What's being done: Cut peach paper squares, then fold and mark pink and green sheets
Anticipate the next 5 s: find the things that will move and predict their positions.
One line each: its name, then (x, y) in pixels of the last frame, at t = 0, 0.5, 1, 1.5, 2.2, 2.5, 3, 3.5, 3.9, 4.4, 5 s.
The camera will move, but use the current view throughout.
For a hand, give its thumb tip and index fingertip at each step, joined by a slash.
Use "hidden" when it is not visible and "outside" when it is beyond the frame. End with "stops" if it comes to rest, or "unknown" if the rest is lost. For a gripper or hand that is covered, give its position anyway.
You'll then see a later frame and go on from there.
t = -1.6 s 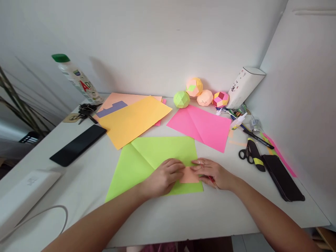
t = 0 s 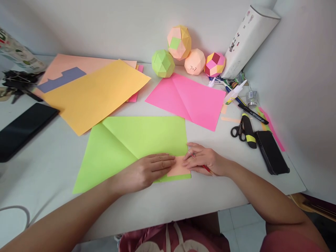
green paper sheet: (136, 148) (137, 148) (137, 147) (138, 145) (139, 146) (140, 146) (140, 146) stops
small peach paper square: (178, 167) (178, 168) (180, 164) (182, 162) stops
thin red pen: (206, 168) (205, 169) (205, 162) (205, 157) (203, 158) (203, 158) (203, 158) (202, 158) (202, 157) (202, 158) (201, 161)
left hand: (163, 171)/(176, 172) (165, 175)/(176, 174) (168, 173)/(180, 167) (169, 172)/(182, 166) (169, 174)/(182, 167) (169, 173)/(183, 167) stops
right hand: (189, 169)/(185, 170) (189, 170)/(182, 169) (191, 164)/(185, 162) (191, 158)/(186, 150) (189, 159)/(185, 151) (189, 159)/(184, 151) (189, 159)/(185, 151) (189, 159)/(185, 151) (189, 159)/(185, 151) (190, 163)/(184, 153) (191, 167)/(187, 158)

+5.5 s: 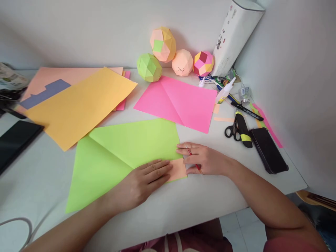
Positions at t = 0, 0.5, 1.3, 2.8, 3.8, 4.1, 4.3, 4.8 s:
green paper sheet: (129, 155) (127, 155) (127, 155) (120, 156) stops
thin red pen: (196, 163) (196, 163) (196, 163) (183, 189) stops
left hand: (158, 182)/(175, 177) (160, 182)/(172, 176) (160, 181)/(173, 176) (154, 178)/(165, 182) stops
right hand: (186, 173)/(187, 169) (185, 172)/(188, 170) (185, 172)/(188, 170) (167, 183)/(166, 187) (165, 184)/(171, 190) stops

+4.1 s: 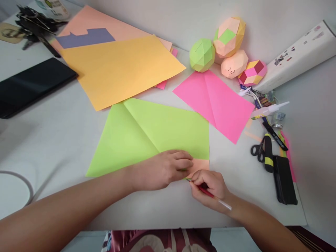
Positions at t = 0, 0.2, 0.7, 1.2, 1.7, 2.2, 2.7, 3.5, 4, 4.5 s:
green paper sheet: (153, 138) (153, 138) (153, 138) (154, 139) (156, 140) (157, 141) (151, 144) (150, 145) (203, 152) (202, 156)
small peach paper square: (198, 167) (198, 168) (198, 168) (198, 169) (196, 168) (192, 162) (187, 167) (186, 167) (230, 168) (232, 168)
thin red pen: (209, 194) (209, 194) (210, 195) (228, 170) (213, 176) (208, 159) (211, 149) (219, 160) (251, 156) (238, 166)
left hand: (183, 171)/(190, 180) (184, 172)/(189, 179) (184, 172)/(189, 179) (184, 170)/(191, 181) (184, 158)/(192, 158) (185, 163)/(189, 156) (179, 166)/(181, 159) (177, 165)/(180, 160) (183, 178)/(190, 156) (179, 175)/(186, 153)
right hand: (193, 183)/(200, 191) (193, 183)/(200, 191) (193, 184)/(200, 192) (212, 161)/(215, 164) (198, 167)/(201, 163) (201, 152)/(203, 153) (203, 144)/(205, 141) (206, 156)/(211, 154) (245, 152)/(244, 154) (236, 171)/(237, 165)

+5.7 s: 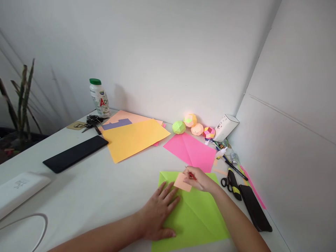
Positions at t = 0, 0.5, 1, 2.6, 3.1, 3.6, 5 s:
green paper sheet: (190, 208) (190, 195) (191, 185) (190, 190) (192, 187) stops
small peach paper square: (183, 182) (167, 177) (165, 175) (168, 177) stops
thin red pen: (192, 176) (177, 181) (179, 183) (180, 188) stops
left hand: (176, 238)/(182, 198) (168, 214)/(174, 185) (170, 207)/(172, 187) (164, 216)/(177, 198) (171, 209)/(173, 186) (173, 205)/(171, 187) (169, 206)/(167, 194)
right hand: (184, 182)/(190, 180) (171, 179)/(171, 180) (177, 181)/(170, 179) (177, 182)/(171, 186) stops

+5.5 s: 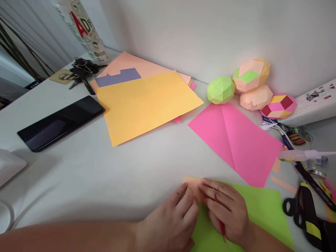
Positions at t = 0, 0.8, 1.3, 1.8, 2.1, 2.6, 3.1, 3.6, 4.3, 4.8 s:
green paper sheet: (236, 224) (233, 227) (232, 228) (232, 228) (232, 228) (231, 233) outside outside (214, 239) (214, 240)
small peach paper square: (194, 188) (196, 189) (196, 189) (196, 190) (196, 190) (196, 190) (178, 195) (206, 207) (205, 197) (204, 198)
thin red pen: (220, 218) (236, 196) (234, 195) (233, 196) (233, 196) (243, 188) (243, 240) outside (225, 242) (223, 245)
left hand: (197, 236)/(198, 203) (198, 241)/(206, 201) (198, 241)/(207, 201) (197, 241)/(207, 200) (197, 241)/(207, 201) (197, 242)/(207, 202) (174, 245)/(189, 206) outside/(215, 213) (200, 248)/(210, 208) (200, 249)/(208, 206)
right hand: (212, 201)/(202, 204) (216, 183)/(219, 190) (215, 183)/(219, 192) (215, 184)/(220, 193) (215, 184)/(220, 193) (223, 175)/(228, 182) (225, 215)/(216, 212) (228, 238)/(218, 239) (219, 224)/(207, 214) (217, 225)/(205, 214)

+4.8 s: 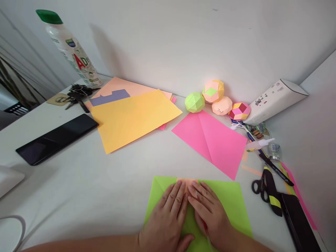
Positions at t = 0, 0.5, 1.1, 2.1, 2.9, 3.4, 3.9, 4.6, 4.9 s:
green paper sheet: (196, 219) (195, 215) (195, 209) (194, 211) (198, 217) stops
thin red pen: (202, 218) (202, 212) (200, 207) (201, 210) (221, 184) (217, 188) stops
left hand: (187, 233)/(191, 194) (190, 233)/(190, 194) (193, 225)/(188, 194) (194, 228)/(188, 196) (195, 244)/(188, 202) (197, 246)/(197, 197) stops
right hand: (198, 207)/(186, 197) (196, 208)/(186, 197) (196, 208)/(187, 198) (195, 211)/(187, 199) (213, 176)/(199, 182) (202, 180)/(207, 186) stops

